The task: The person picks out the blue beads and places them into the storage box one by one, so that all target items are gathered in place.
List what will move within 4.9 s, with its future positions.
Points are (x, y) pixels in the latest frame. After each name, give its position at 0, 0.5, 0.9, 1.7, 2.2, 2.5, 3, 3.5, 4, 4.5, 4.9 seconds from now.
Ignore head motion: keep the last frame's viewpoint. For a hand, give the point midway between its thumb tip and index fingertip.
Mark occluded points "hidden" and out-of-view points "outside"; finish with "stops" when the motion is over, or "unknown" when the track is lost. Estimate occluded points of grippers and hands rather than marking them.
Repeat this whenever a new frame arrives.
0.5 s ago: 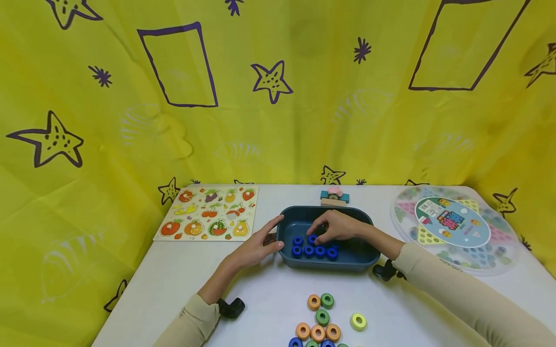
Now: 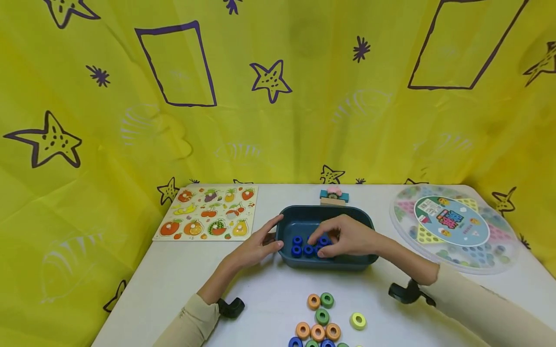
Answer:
blue ring bead: (328, 344) (328, 344) (328, 344) (330, 319) (331, 303) (334, 241) (325, 226) (320, 228) (319, 231) stops
right hand: (320, 251) (334, 329) (332, 345) outside (336, 304) (341, 245) (330, 226) (325, 229) (323, 233) (322, 229) (304, 290)

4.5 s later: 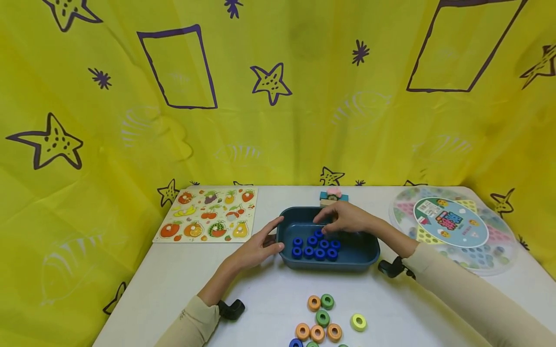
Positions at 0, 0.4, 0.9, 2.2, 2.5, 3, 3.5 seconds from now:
blue ring bead: (296, 344) (296, 344) (296, 344) (295, 346) (295, 327) (325, 234) (330, 231)
right hand: (322, 230) (304, 291) (295, 339) outside (299, 326) (329, 237) (335, 233)

